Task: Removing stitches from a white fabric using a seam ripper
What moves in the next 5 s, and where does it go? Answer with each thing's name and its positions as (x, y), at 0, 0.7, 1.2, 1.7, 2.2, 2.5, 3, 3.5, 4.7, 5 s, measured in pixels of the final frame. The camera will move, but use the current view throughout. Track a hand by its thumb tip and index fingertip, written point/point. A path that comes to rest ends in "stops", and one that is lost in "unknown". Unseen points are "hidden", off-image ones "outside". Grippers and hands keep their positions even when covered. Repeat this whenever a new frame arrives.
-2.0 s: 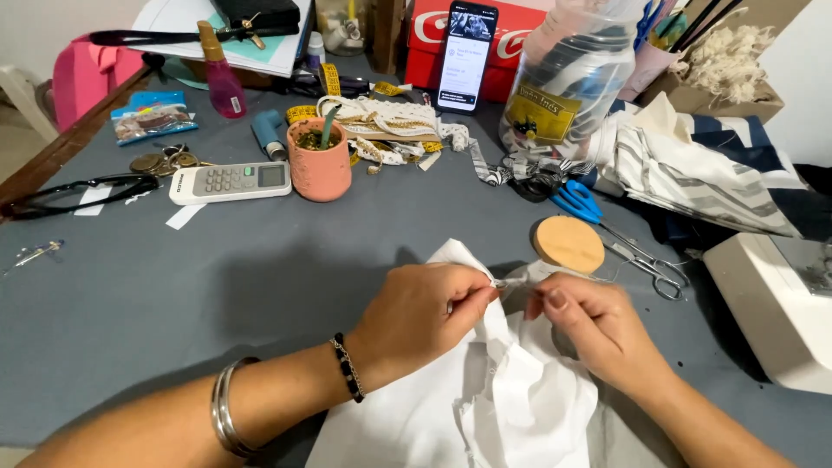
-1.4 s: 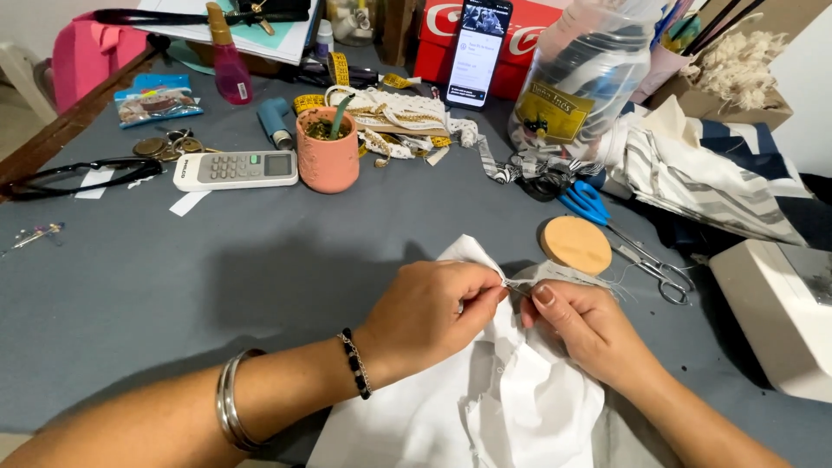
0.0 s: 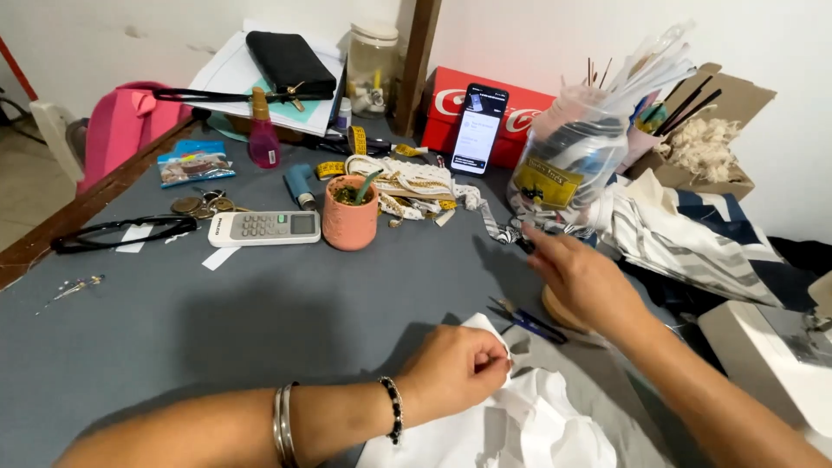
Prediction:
white fabric sewn to grey cloth: (514, 423) (504, 358) (511, 357) (521, 409) (514, 436) (516, 432) (516, 426) (514, 440) (518, 446) (526, 450)
blue-handled thread snips: (530, 322) (530, 322) (530, 322) (530, 322) (530, 323) (530, 321) (530, 316) (584, 315) (561, 370) (570, 356)
left hand: (504, 364)/(496, 376) (497, 369)/(493, 377) (498, 371)/(498, 378) (504, 367)/(501, 373) (514, 365)/(500, 382) (516, 367)/(502, 384) (517, 365)/(498, 385) (503, 366)/(507, 368) (506, 362)/(505, 366) (515, 361)/(518, 369)
right hand: (531, 263)/(524, 227) (488, 148)/(497, 107) (482, 140)/(491, 108) (537, 311)/(530, 291) (546, 350)/(537, 324) (544, 340)/(534, 309) (546, 328)/(544, 310) (595, 321)/(581, 307) (542, 363)/(534, 348) (550, 352)/(544, 336)

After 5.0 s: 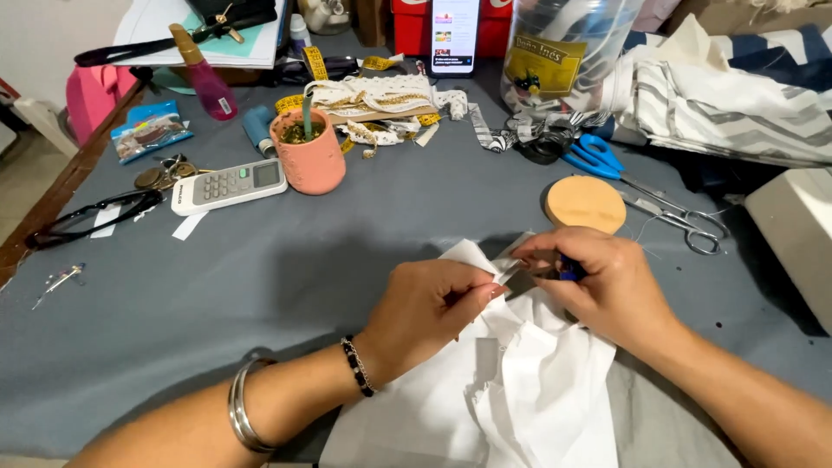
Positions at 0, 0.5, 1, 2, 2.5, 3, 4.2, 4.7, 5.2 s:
white fabric sewn to grey cloth: (504, 377) (499, 368) (494, 369) (486, 374) (502, 388) (505, 388) (472, 378) stops
blue-handled thread snips: (559, 269) (529, 270) (511, 274) (503, 280) (539, 275) (548, 282) (513, 278) (513, 281) (524, 292)
left hand: (488, 286)/(494, 293) (484, 277)/(471, 302) (483, 279)/(480, 297) (483, 287)/(484, 298) (486, 291)/(483, 307) (501, 301)/(488, 296) (478, 283)/(461, 309) (476, 285)/(472, 307) (474, 294)/(462, 311)
right hand: (529, 270)/(522, 253) (537, 280)/(519, 296) (526, 271)/(514, 312) (510, 270)/(516, 316) (513, 283)/(505, 267) (527, 276)/(517, 262) (526, 281)/(528, 326) (523, 280)/(527, 328) (524, 276)/(521, 312)

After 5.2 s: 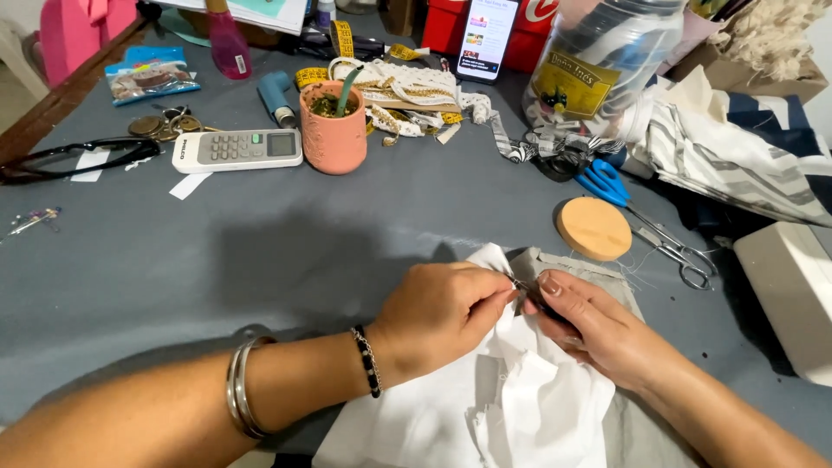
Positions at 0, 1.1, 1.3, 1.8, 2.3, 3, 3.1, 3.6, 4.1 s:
white fabric sewn to grey cloth: (494, 382) (507, 387) (515, 398) (541, 393) (517, 386) (502, 374) stops
blue-handled thread snips: (538, 299) (570, 286) (588, 271) (626, 293) (571, 278) (538, 284) stops
left hand: (504, 294)/(488, 309) (506, 301)/(486, 318) (515, 318)/(504, 330) (561, 279)/(540, 288) (524, 297)/(514, 302) (509, 286)/(507, 285) (510, 287)/(505, 290) stops
right hand: (545, 283)/(535, 318) (539, 290)/(535, 276) (561, 271)/(556, 256) (594, 287)/(591, 267) (557, 282)/(547, 259) (559, 280)/(544, 325) (556, 278)/(546, 325) stops

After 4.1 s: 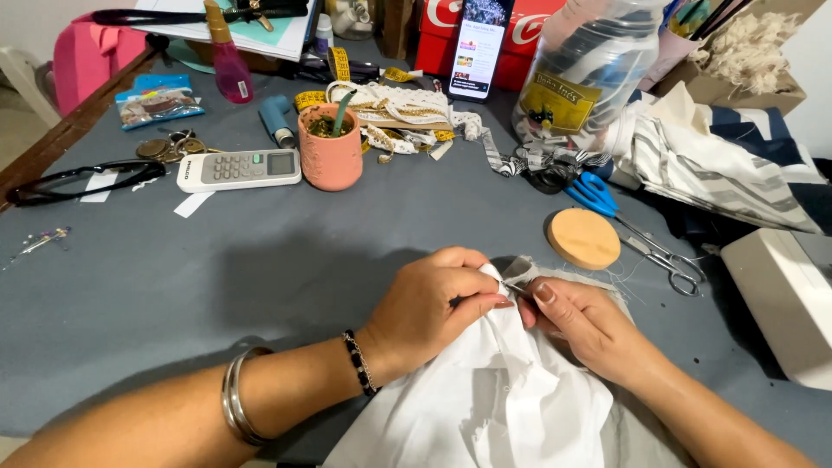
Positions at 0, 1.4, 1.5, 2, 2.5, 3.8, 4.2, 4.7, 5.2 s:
white fabric sewn to grey cloth: (494, 385) (510, 390) (511, 390) (512, 394) (510, 394) (509, 385) stops
blue-handled thread snips: (521, 292) (589, 282) (587, 289) (571, 314) (582, 290) (528, 290) stops
left hand: (502, 300)/(499, 302) (509, 317)/(500, 319) (503, 314)/(494, 314) (532, 318)/(507, 299) (516, 317)/(510, 324) (500, 291)/(494, 292) stops
right hand: (540, 286)/(536, 331) (555, 278)/(547, 266) (556, 289)/(547, 272) (542, 318)/(534, 305) (544, 293)/(544, 281) (547, 285)/(538, 332) stops

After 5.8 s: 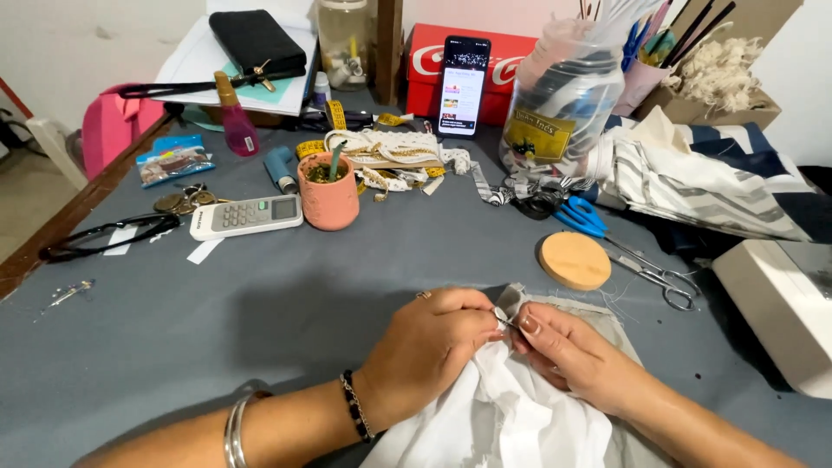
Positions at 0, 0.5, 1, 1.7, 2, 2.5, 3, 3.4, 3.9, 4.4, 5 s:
blue-handled thread snips: (512, 325) (548, 320) (565, 305) (556, 319) (557, 308) (548, 279) (517, 310) (517, 310) (519, 309) (517, 311) (513, 318)
left hand: (495, 331)/(493, 330) (494, 340)/(497, 338) (493, 334)/(493, 339) (501, 330)/(491, 331) (498, 330)/(499, 332) (485, 310)/(495, 312) (484, 310)/(491, 313) (484, 310)/(492, 312) (486, 314)/(493, 317) (488, 315)/(490, 317) (487, 324)/(494, 326)
right hand: (526, 318)/(523, 351) (553, 320)/(533, 327) (529, 317)/(530, 308) (534, 326)/(526, 305) (521, 317)/(519, 305) (561, 287)/(527, 297) (532, 308)/(528, 355) (531, 308)/(528, 356) (534, 307)/(532, 354) (532, 308)/(528, 357) (528, 314)/(525, 362)

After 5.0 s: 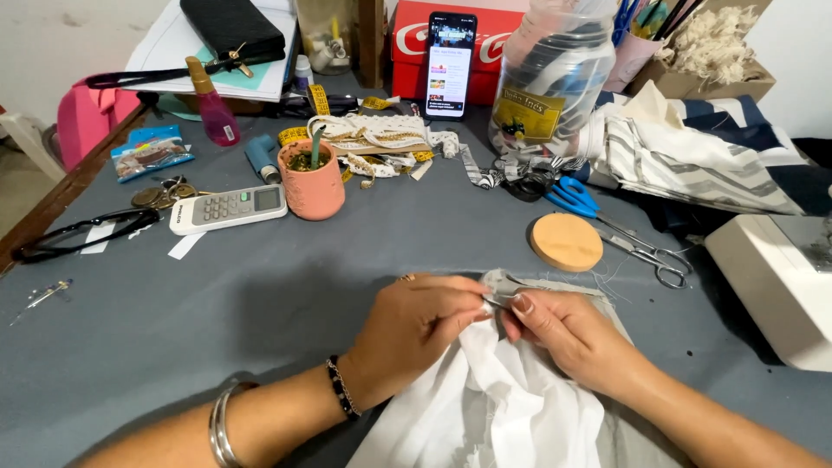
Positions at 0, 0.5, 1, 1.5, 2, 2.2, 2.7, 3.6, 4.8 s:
blue-handled thread snips: (504, 302) (505, 296) (503, 300) (510, 297) (548, 296) (550, 298) (554, 296) (540, 277) (501, 301)
right hand: (519, 297)/(517, 346) (522, 294)/(521, 342) (517, 295)/(518, 343) (522, 291)/(523, 337) (515, 306)/(513, 295) (529, 303)/(524, 285) (524, 301)/(525, 286) (553, 276)/(517, 301) (513, 298)/(523, 343)

